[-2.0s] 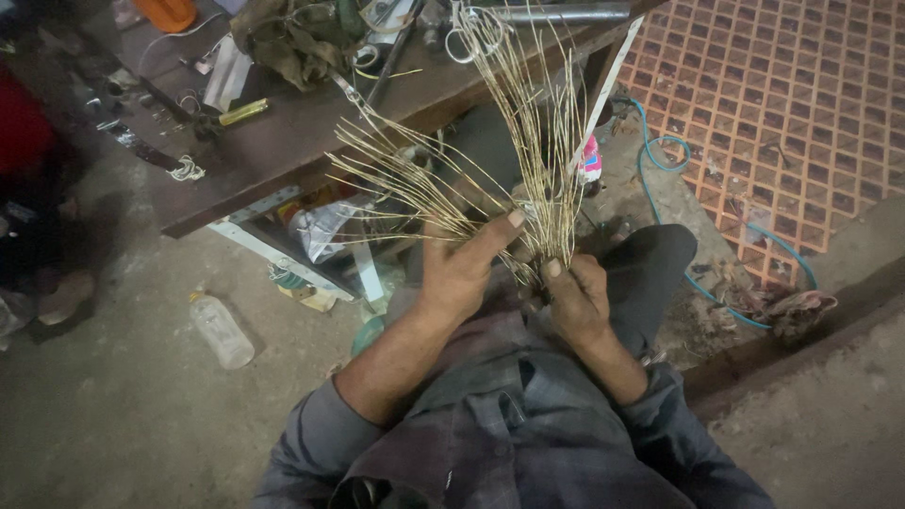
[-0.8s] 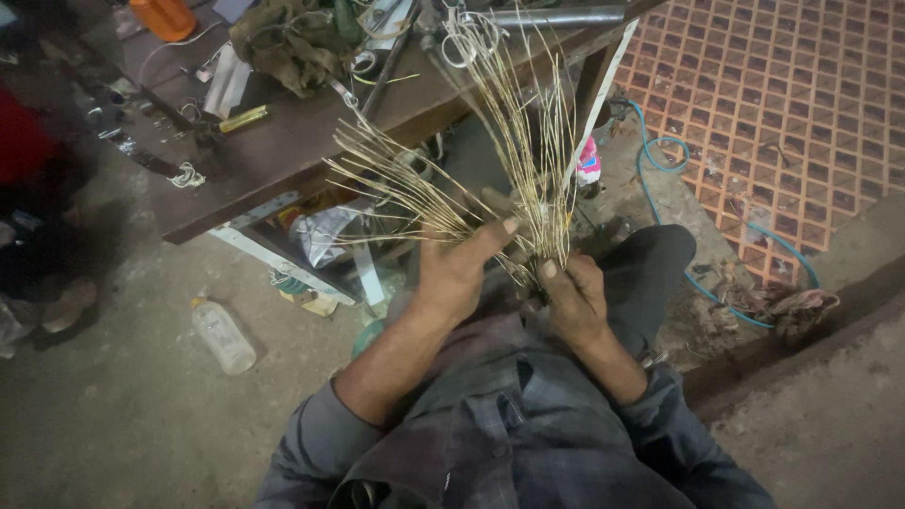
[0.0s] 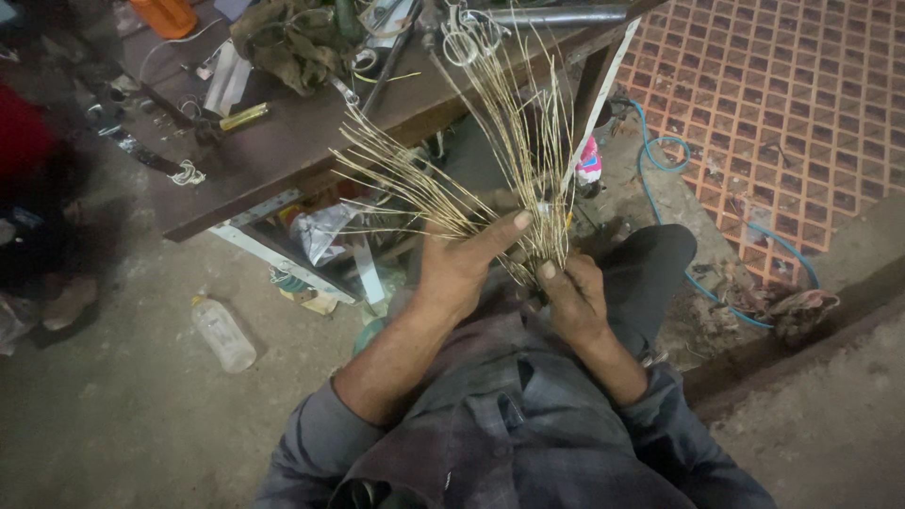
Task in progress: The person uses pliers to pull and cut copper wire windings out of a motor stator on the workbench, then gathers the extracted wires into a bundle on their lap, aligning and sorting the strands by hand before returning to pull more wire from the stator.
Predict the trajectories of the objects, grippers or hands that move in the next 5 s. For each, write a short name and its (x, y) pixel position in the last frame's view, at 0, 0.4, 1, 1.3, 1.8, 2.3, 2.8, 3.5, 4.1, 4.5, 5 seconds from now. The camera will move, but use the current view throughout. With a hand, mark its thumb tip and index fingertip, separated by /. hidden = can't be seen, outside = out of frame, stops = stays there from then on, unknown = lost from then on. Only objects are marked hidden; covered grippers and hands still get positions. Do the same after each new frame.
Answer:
bundle of copper wire strands: (536, 233) (535, 232) (531, 236) (534, 237) (542, 232) (550, 229) (552, 230) (545, 234) (554, 237) (555, 233) (563, 231)
left hand: (521, 219)/(516, 201) (509, 226)/(506, 206) (503, 191)/(503, 174) (479, 218)/(487, 188) (526, 196)/(521, 180) (529, 197)/(525, 191) (533, 201)/(512, 188) (527, 213)/(502, 187) (544, 205)/(534, 174) (549, 203)/(545, 166) (551, 208)/(541, 194)
right hand: (545, 265)/(524, 262) (547, 263)/(526, 272) (549, 263)/(530, 279) (551, 258)/(535, 280) (556, 256)/(536, 265) (563, 252)/(546, 231) (571, 255)/(551, 237) (569, 260)/(545, 245) (566, 257)/(548, 244) (559, 261)/(538, 244) (572, 247)/(547, 242)

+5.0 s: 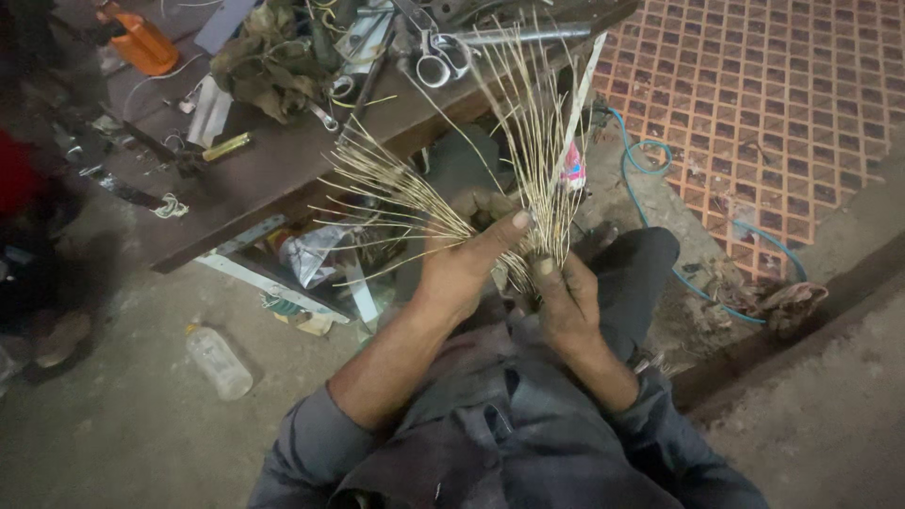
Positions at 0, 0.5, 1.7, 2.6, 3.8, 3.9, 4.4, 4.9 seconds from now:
bundle of copper wire strands: (536, 243) (536, 251) (510, 255) (531, 246) (530, 249) (530, 250) (525, 255) (522, 249)
left hand: (521, 223)/(512, 210) (524, 234)/(503, 217) (501, 220)/(500, 202) (513, 228)/(503, 210) (517, 226)/(485, 220) (515, 233)/(476, 235) (514, 232)/(499, 221) (513, 228)/(508, 210)
right hand: (546, 259)/(523, 255) (542, 267)/(523, 261) (539, 261)/(522, 261) (527, 275)/(513, 255) (542, 270)/(519, 251) stops

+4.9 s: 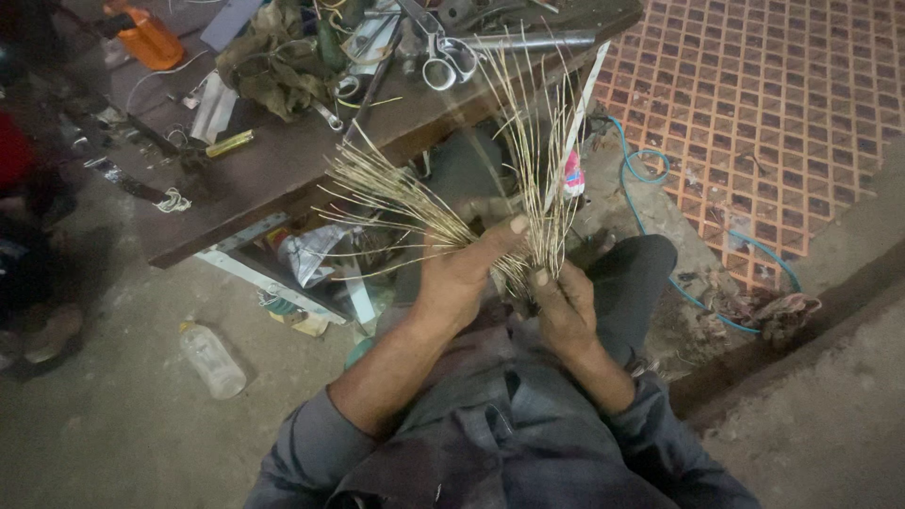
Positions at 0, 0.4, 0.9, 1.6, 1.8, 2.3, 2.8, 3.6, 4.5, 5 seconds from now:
bundle of copper wire strands: (526, 252) (519, 255) (514, 260) (516, 260) (516, 263) (520, 262) (520, 261) (519, 260) (509, 258) (511, 264)
left hand: (519, 230)/(514, 212) (505, 228)/(503, 210) (504, 229)/(502, 218) (519, 231)/(515, 221) (522, 231)/(515, 221) (525, 235)/(511, 216) (520, 237)/(514, 225) (516, 235)/(514, 209) (500, 226)/(505, 219) (508, 240)/(502, 208)
right hand: (539, 274)/(519, 264) (543, 273)/(524, 274) (540, 275)/(514, 274) (537, 275)/(520, 258) (542, 274)/(524, 255) (545, 272)/(525, 252) (542, 272)/(523, 256) (545, 272)/(530, 248) (543, 272)/(523, 254) (536, 274)/(519, 253)

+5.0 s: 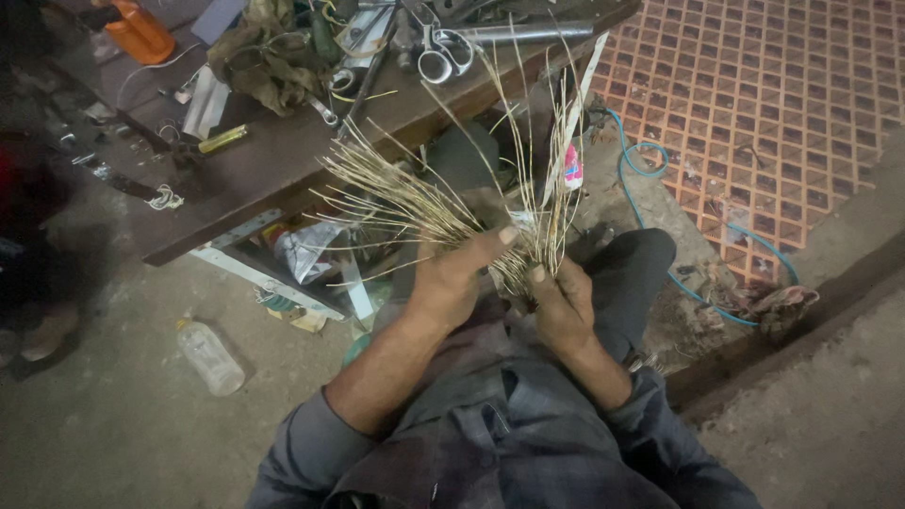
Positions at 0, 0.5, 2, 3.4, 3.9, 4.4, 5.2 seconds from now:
left hand: (506, 235)/(500, 203) (507, 229)/(494, 206) (495, 220)/(489, 205) (514, 223)/(512, 214) stops

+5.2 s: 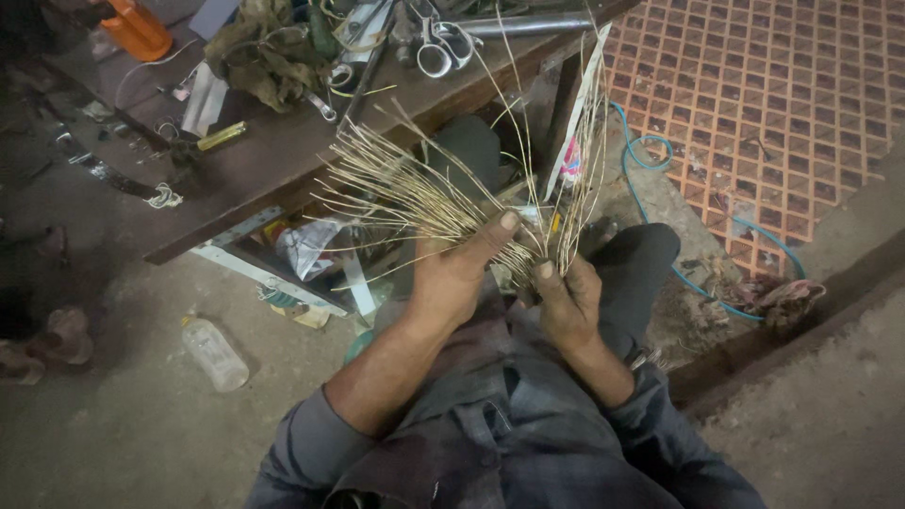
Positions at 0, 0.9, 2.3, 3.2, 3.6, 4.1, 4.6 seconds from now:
bundle of copper wire strands: (509, 253) (504, 257) (499, 258) (502, 260) (497, 256) (494, 255) (471, 233)
left hand: (510, 223)/(504, 204) (502, 226)/(484, 227) (511, 207)/(493, 209) (515, 226)/(512, 197) (503, 210)/(500, 209) (513, 218)/(505, 205) (524, 226)/(518, 206)
right hand: (545, 265)/(530, 239) (544, 268)/(527, 251) (534, 273)/(523, 240) (541, 268)/(519, 255) (534, 267)/(521, 269) stops

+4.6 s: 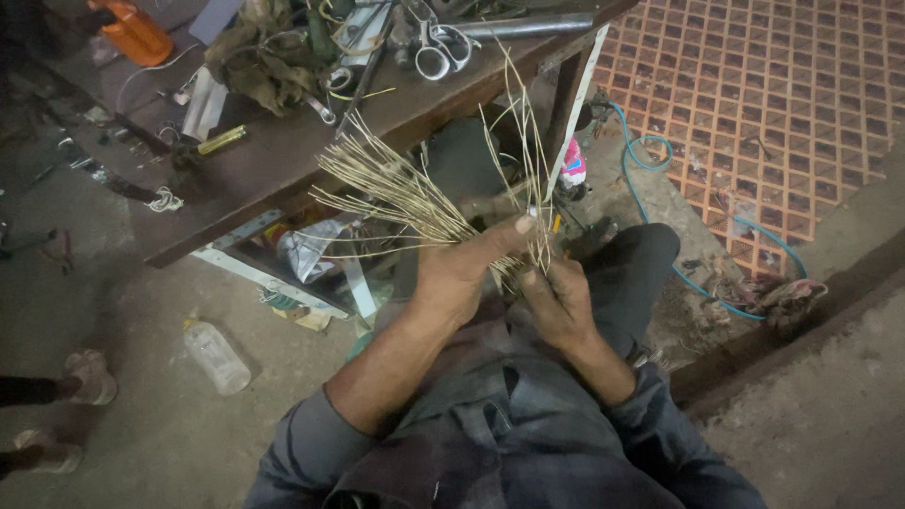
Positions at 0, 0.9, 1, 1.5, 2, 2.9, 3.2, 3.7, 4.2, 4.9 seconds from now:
bundle of copper wire strands: (470, 235) (485, 255) (489, 257) (468, 236) (466, 228) (456, 230) (455, 218) (440, 157) (497, 160) (525, 176)
left hand: (522, 228)/(515, 208) (491, 204)/(508, 211) (498, 220)/(501, 214) (525, 237)/(513, 211) (512, 216)/(498, 205) (495, 215)/(482, 188) (493, 215)/(509, 194) (424, 177)/(450, 170) (508, 216)/(498, 96) (534, 246)/(474, 101)
right hand: (526, 272)/(518, 268) (527, 275)/(522, 284) (526, 274)/(518, 282) (522, 273)/(516, 276) (518, 268)/(506, 245) (511, 276)/(509, 280) (512, 274)/(503, 252) (556, 216)/(562, 196) (536, 194)/(543, 154) (518, 139)/(544, 108)

